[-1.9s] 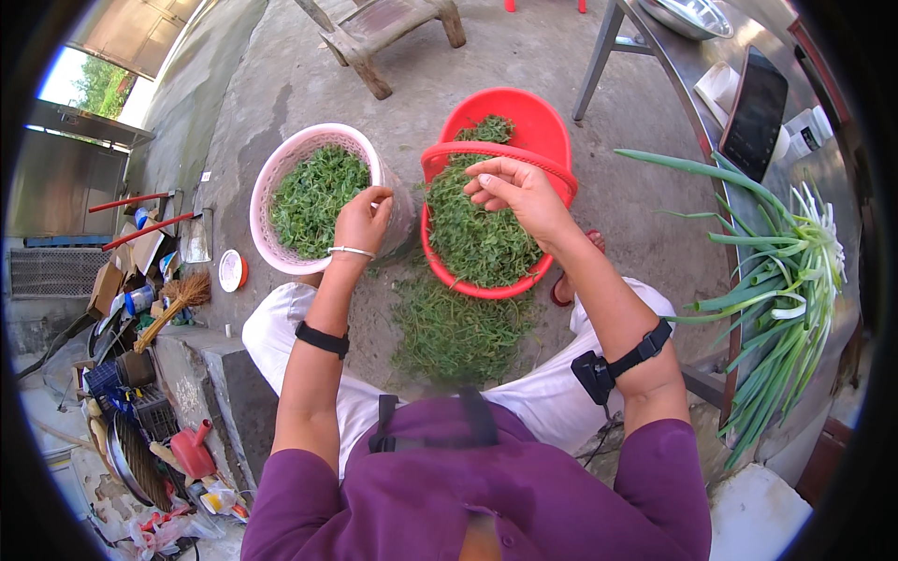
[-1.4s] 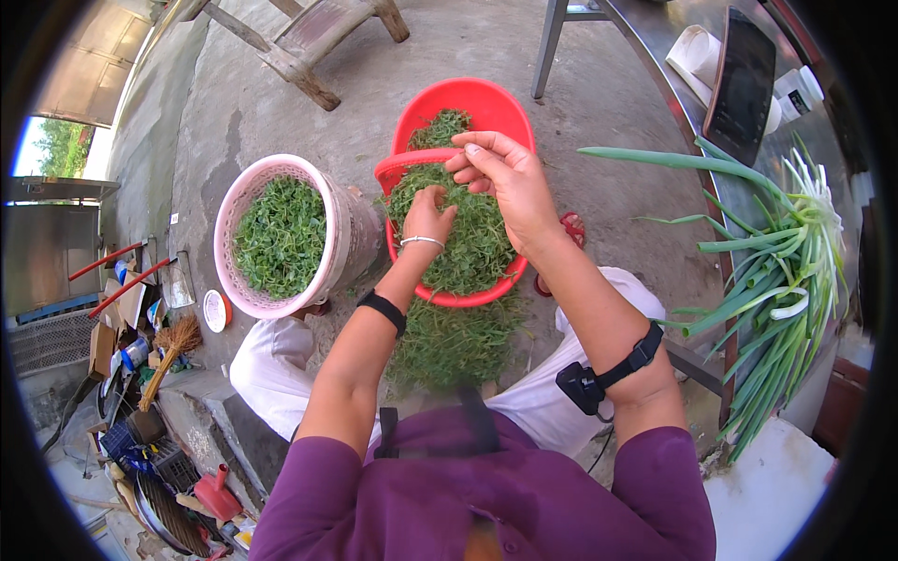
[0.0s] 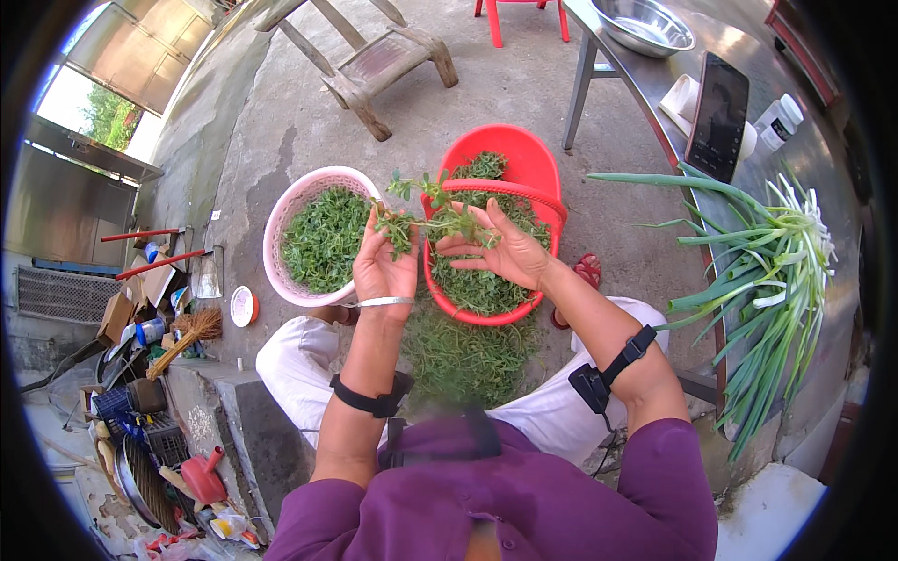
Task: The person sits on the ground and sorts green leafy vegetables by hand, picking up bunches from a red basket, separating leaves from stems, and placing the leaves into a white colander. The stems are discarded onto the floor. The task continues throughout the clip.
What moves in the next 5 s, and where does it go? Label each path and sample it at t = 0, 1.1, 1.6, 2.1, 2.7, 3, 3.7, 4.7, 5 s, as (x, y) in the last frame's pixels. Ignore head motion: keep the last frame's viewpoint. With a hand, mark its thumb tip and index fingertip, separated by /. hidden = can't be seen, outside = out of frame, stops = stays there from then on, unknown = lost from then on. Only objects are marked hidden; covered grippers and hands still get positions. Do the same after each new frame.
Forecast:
leafy green bunch: (428, 215) (453, 225) (497, 186) (478, 198) (458, 214) (459, 219) (434, 235) (444, 306) (424, 321)
left hand: (383, 231)/(375, 204) (451, 260)/(456, 253) (433, 265)/(441, 266) (422, 254)/(438, 251) (438, 260)/(448, 267) (365, 253)/(378, 242) (420, 250)/(428, 248) (337, 259)/(322, 245) (414, 347)/(416, 299)
right hand: (480, 216)/(455, 211) (456, 244)/(448, 236) (480, 206)/(474, 200) (466, 225)/(462, 221) (459, 239)/(457, 233) (449, 251)/(452, 258) (437, 265)/(436, 261) (454, 318)/(452, 321) (422, 331)/(431, 337)

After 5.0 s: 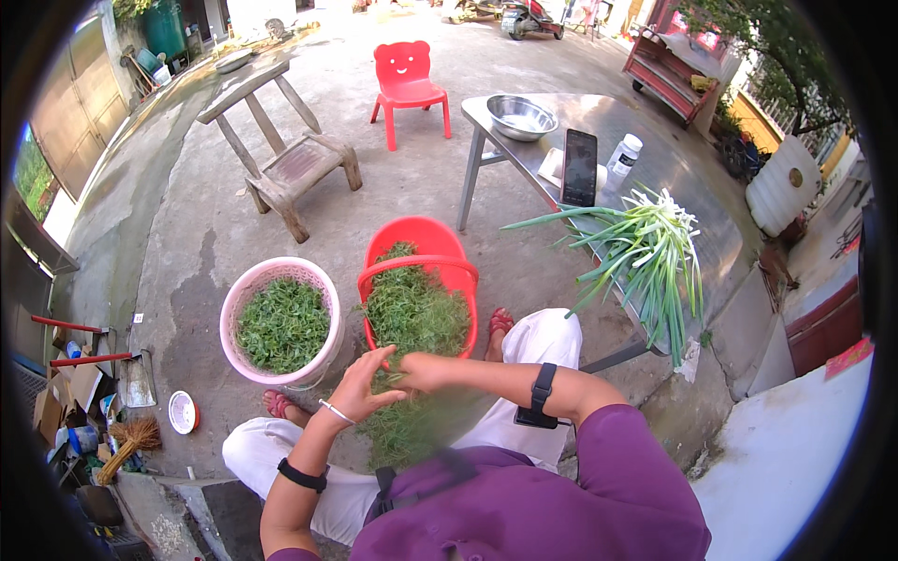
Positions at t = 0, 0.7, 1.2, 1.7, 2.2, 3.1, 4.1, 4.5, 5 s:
leafy green bunch: (390, 376) (339, 328) (354, 332) (363, 317) (385, 333) (380, 349) (375, 351) (389, 393) (394, 367)
left hand: (394, 390)/(388, 349) (339, 342)/(341, 352) (359, 352)/(361, 354) (340, 325)/(357, 327) (343, 332)/(342, 322) (370, 350)/(375, 350) (358, 345)/(358, 343) (310, 335)/(290, 309) (377, 366)/(385, 368)
right hand: (391, 383)/(398, 389) (357, 329)/(356, 316) (362, 324)/(359, 320) (388, 294)/(379, 292) (401, 293)/(395, 295) (368, 329)/(370, 329) (375, 342)/(376, 346) (365, 361)/(359, 362) (399, 317)/(377, 313)

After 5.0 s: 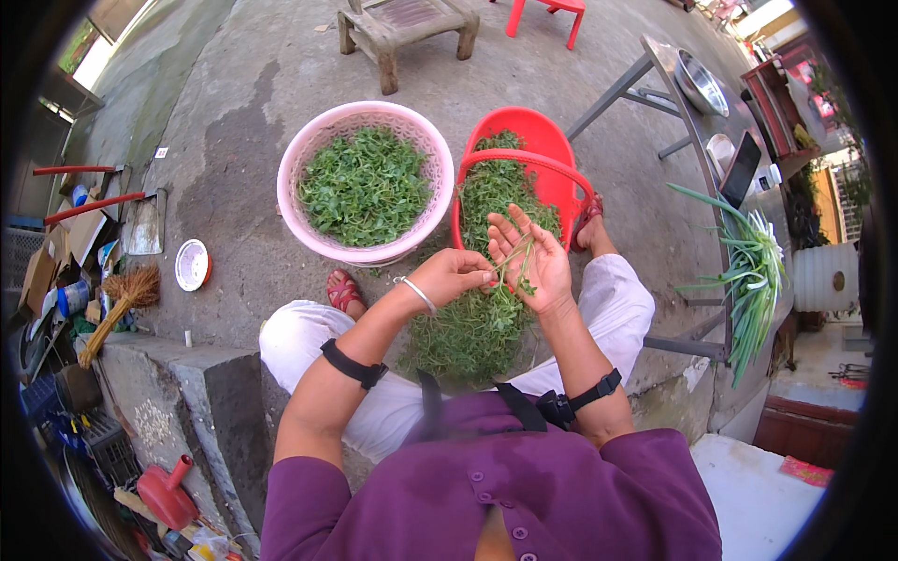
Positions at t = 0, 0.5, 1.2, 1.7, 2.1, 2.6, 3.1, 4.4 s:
leafy green bunch: (508, 280) (494, 268) (511, 282) (502, 265) (497, 249) (518, 245) (496, 241) (501, 253)
left hand: (489, 273)/(493, 277) (464, 240)/(468, 248) (494, 280)/(499, 278) (503, 277)/(507, 280) (476, 248)/(483, 257) (471, 233)/(467, 234) (483, 260)/(485, 252) (484, 262)/(483, 260)
right hand: (534, 225)/(509, 211) (530, 227)/(510, 233) (551, 234)/(537, 228) (550, 224)/(536, 217) (539, 224)/(518, 221) (553, 223)/(531, 220) (536, 223)/(517, 217) (531, 231)/(513, 218)

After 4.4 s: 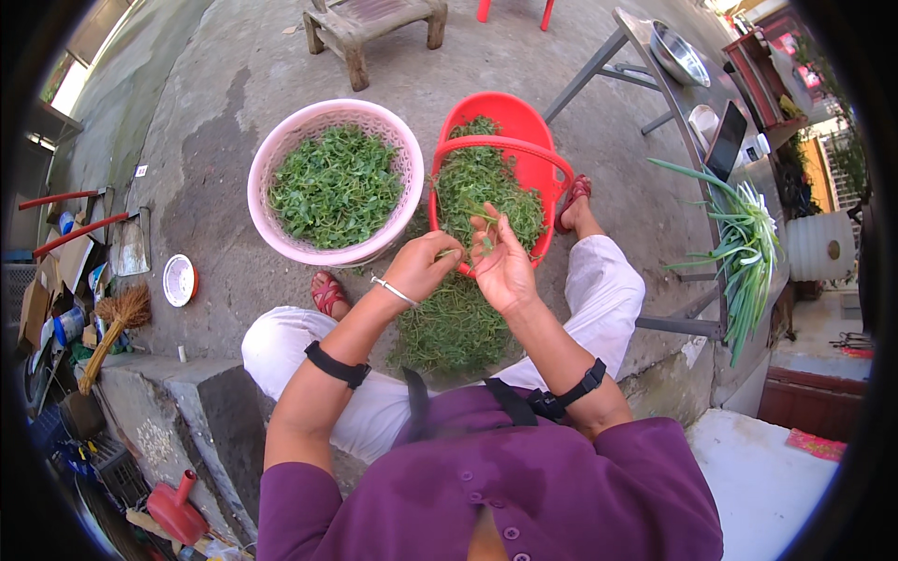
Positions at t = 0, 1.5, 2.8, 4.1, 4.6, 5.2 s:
thin green sprig: hidden hidden (541, 185) (461, 261) (462, 268) (460, 247)
left hand: (460, 255)/(459, 252) (343, 176)/(318, 157) (432, 215)/(431, 210) (445, 250)/(448, 242) (405, 210)/(417, 216) (446, 249)/(450, 251)
right hand: (507, 218)/(488, 207) (506, 185)/(502, 181) (558, 187)/(549, 179) (474, 252)/(465, 250) (482, 250)/(473, 240) (493, 236)/(483, 224)

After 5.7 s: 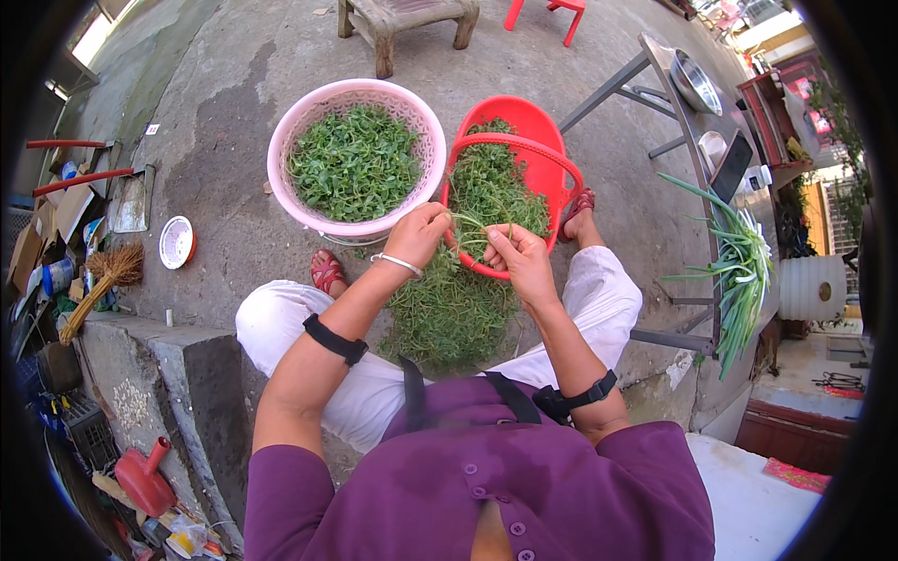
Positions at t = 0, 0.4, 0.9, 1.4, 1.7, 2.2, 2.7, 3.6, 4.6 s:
thin green sprig: (467, 234) (466, 238) (484, 228) (481, 225) (483, 229) (450, 257) hidden hidden hidden
small leafy green sprig: hidden hidden hidden hidden hidden hidden hidden (512, 224) (465, 239)
left hand: (446, 217)/(448, 229) (445, 214)/(435, 217) (469, 238)/(468, 249) (471, 238)/(472, 246) (470, 243)/(471, 248) (425, 189)/(428, 202) (397, 162)/(376, 122) (469, 218)/(471, 222) (451, 211)/(456, 222)
right hand: (493, 233)/(485, 236) (493, 232)/(487, 234) (513, 222)/(505, 222) (512, 219)/(505, 216) (513, 222)/(506, 218) (474, 256)/(465, 251) (504, 252)/(506, 240) (526, 215)/(506, 207) (486, 240)/(487, 235)

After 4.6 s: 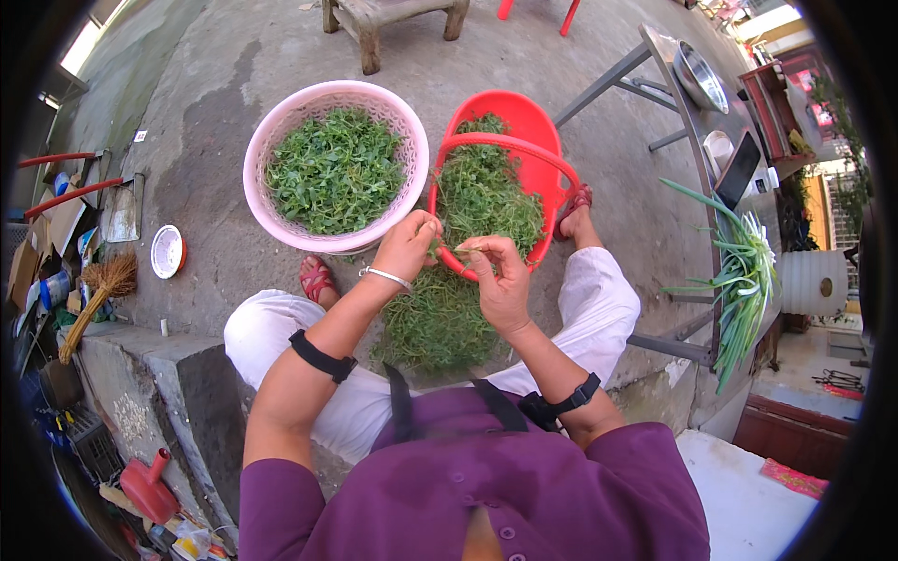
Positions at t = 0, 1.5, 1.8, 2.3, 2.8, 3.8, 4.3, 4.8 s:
small leafy green sprig: (449, 252) (453, 226) (465, 233) (463, 254) (488, 242) (476, 264) hidden hidden
left hand: (434, 221)/(440, 233) (458, 228)/(467, 224) (464, 241)/(476, 234) (468, 254)/(479, 247) (465, 256)/(466, 260) (443, 232)/(450, 244) (343, 156)/(350, 157) (377, 173)/(373, 154)
right hand: (471, 254)/(471, 249) (475, 248)/(474, 245) (470, 260)/(468, 256) (475, 258)/(464, 258) (479, 243)/(479, 237) (484, 251)/(485, 244) (487, 253)/(483, 240) (499, 235)/(496, 230)

